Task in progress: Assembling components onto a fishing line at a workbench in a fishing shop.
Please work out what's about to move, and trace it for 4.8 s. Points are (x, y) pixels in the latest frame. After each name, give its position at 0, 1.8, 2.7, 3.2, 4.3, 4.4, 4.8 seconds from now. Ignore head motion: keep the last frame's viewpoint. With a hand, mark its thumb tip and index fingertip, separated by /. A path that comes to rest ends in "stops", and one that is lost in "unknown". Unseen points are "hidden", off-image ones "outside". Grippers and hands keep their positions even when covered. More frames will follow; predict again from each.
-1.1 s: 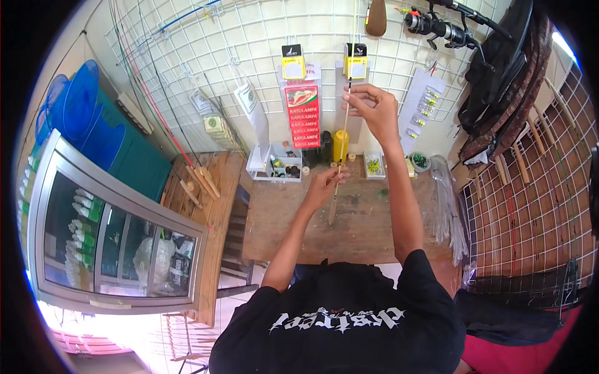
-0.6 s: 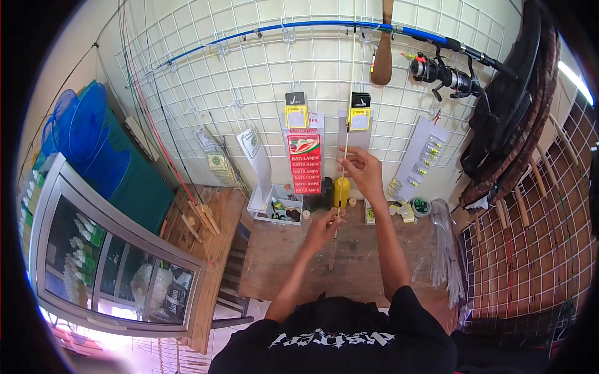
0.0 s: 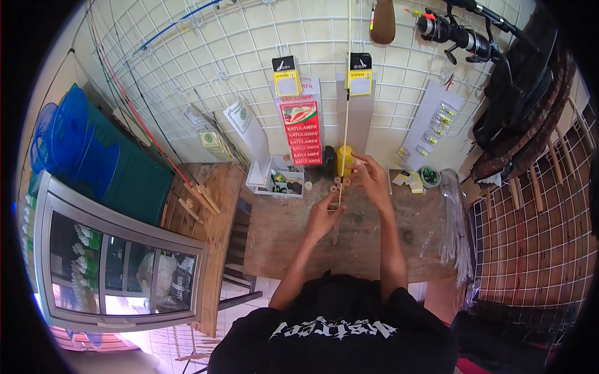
thin yellow fishing rod with wooden handle: (347, 114) (347, 126) stops
small wooden spool of fishing line: (333, 189) (333, 189) (333, 189) (331, 189) (312, 202) (314, 205) (333, 219)
left hand: (344, 207)/(340, 196) (328, 226)/(325, 214) (334, 196)/(335, 191) (329, 194)/(327, 186) (315, 208)/(310, 198) (317, 211)/(311, 200) (333, 230)/(327, 216)
right hand: (355, 165)/(354, 155) (352, 242)/(350, 236) (350, 248)/(350, 243) (348, 248)/(347, 243) (347, 248)/(346, 244) (347, 248)/(346, 243) (352, 229)/(353, 225)

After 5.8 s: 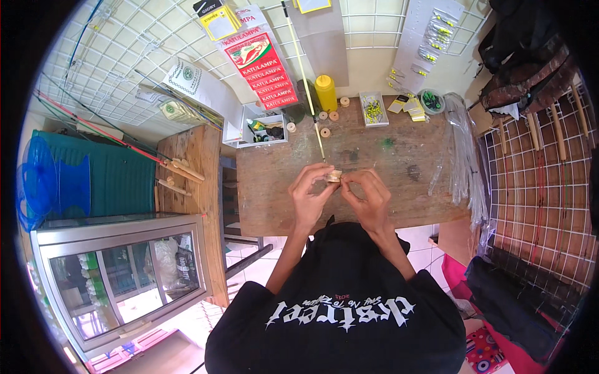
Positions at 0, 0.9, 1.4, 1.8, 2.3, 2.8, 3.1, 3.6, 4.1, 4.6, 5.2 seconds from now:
small wooden spool of fishing line: (334, 176) (336, 190) (335, 198) (326, 186) (331, 184) (331, 183) (328, 184) (328, 187) (302, 181) (250, 183) (232, 193)
left hand: (336, 185)/(331, 167) (337, 198)/(330, 183) (332, 208)/(334, 192) (315, 183)/(324, 179) (326, 185)/(325, 179) (328, 185)/(324, 180) (326, 186)/(322, 178) (326, 192)/(320, 180) (297, 185)/(295, 176) (247, 185)/(246, 180) (229, 196)/(228, 193)
right hand: (346, 186)/(350, 179) (346, 189)/(348, 181) (345, 192)/(346, 190) (340, 191)/(341, 188) (342, 185)/(342, 183) (339, 188)/(340, 178) (341, 184)/(343, 180) (352, 180)/(348, 180) (400, 158)/(395, 154) (416, 162)/(415, 158) (417, 162)/(419, 154)

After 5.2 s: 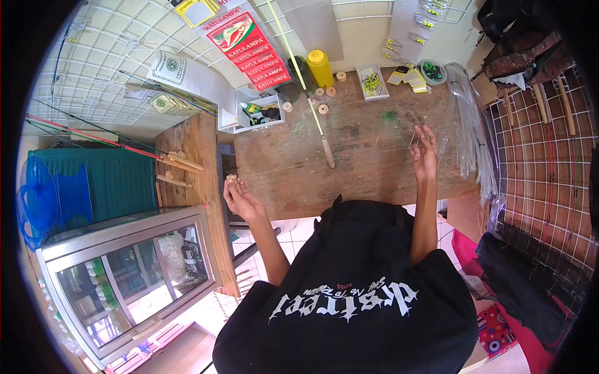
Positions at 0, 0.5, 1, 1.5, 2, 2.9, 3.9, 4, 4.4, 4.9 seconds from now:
small wooden spool of fishing line: (231, 180) (243, 174) (325, 169) (232, 172) (263, 171) (319, 182) stops
left hand: (229, 182)/(228, 179) (242, 176)/(237, 174) (326, 175)/(322, 160) (235, 173)/(228, 172) (265, 172)/(259, 169) (308, 159)/(302, 151) (334, 146)/(332, 143) (336, 146)/(333, 145) (307, 116)/(305, 111) (303, 95)/(303, 91)
right hand: (422, 135)/(423, 126) (415, 141)/(418, 132) (351, 161)/(343, 149) (411, 151)/(407, 161) (450, 133)/(446, 138) (358, 142)/(358, 136) (337, 153)/(339, 145) (340, 153)/(341, 145) (330, 113)/(331, 107) (318, 103)/(321, 101)

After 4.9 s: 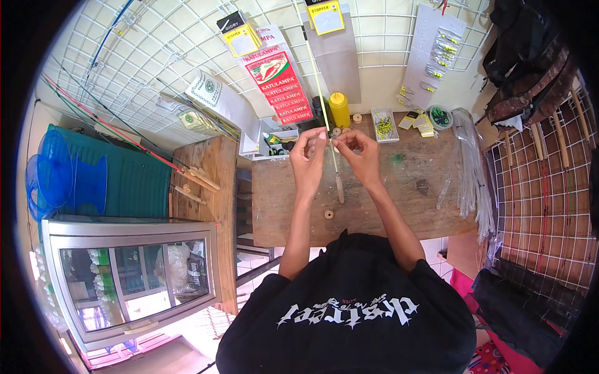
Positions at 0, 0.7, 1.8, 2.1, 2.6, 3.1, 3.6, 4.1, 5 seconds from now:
thin yellow fishing rod with wooden handle: (313, 65) (316, 69) (319, 70) (320, 71) (321, 72) (323, 70) stops
left hand: (324, 135)/(324, 131) (324, 137)/(327, 135) (333, 142)/(330, 137) (334, 143)/(332, 139) stops
right hand: (335, 143)/(338, 141) (334, 140)/(334, 132) (322, 69)/(321, 66) (319, 54)/(319, 52) (322, 54)/(322, 54) (321, 49)/(321, 49) (326, 52)/(327, 51) (331, 52)/(327, 51) (326, 43)/(324, 37)

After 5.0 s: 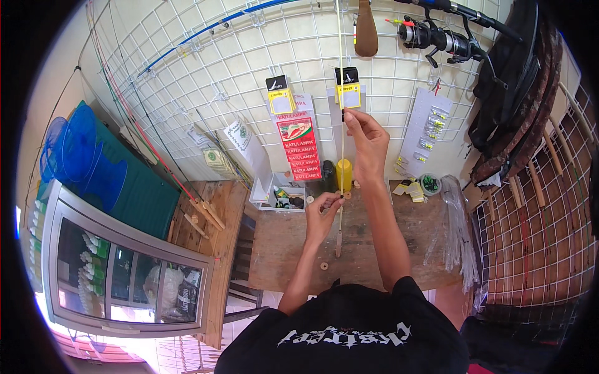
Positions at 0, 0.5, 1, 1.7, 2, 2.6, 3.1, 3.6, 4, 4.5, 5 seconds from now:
thin yellow fishing rod with wooden handle: (343, 139) (342, 137) (344, 137) (349, 140) (354, 140) (360, 139) (360, 138) (361, 136) (365, 134) (363, 132) (361, 138)
left hand: (342, 201)/(340, 198) (342, 200)/(340, 197) (342, 201)/(340, 198) (343, 202)/(341, 199) (346, 202)/(344, 199) (348, 203)/(347, 200) (348, 203)/(345, 200) (349, 202)/(347, 198) (349, 202)/(347, 198) (349, 203)/(346, 199) (321, 142)/(315, 119)
right hand: (348, 117)/(346, 111) (345, 116)/(346, 110) (349, 114)/(349, 113) (354, 107)/(352, 110) (363, 70)/(358, 72) (375, 2)/(370, 7) (379, 3)/(374, 10) outside/(377, 2) outside outside outside

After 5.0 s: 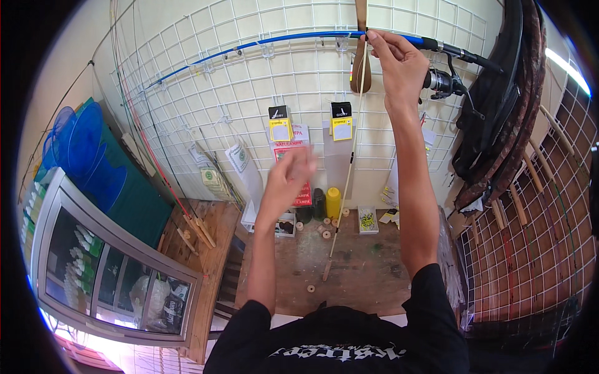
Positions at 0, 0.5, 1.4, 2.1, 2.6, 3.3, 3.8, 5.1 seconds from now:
thin yellow fishing rod with wooden handle: (351, 166) (343, 155) (341, 148) stops
left hand: (315, 169)/(311, 149) (349, 65)/(348, 60) (352, 49)/(349, 46) (354, 52)/(352, 47) (356, 53)/(351, 47) (357, 52)/(353, 46) (359, 54)/(352, 47) (367, 56)/(361, 49)
right hand: (373, 36)/(371, 34) (357, 34)/(357, 31) (360, 38)/(360, 34) (358, 35)/(356, 38) (359, 34)/(355, 37) (363, 42)/(360, 42) (357, 38)/(357, 43) (367, 32)/(367, 28)

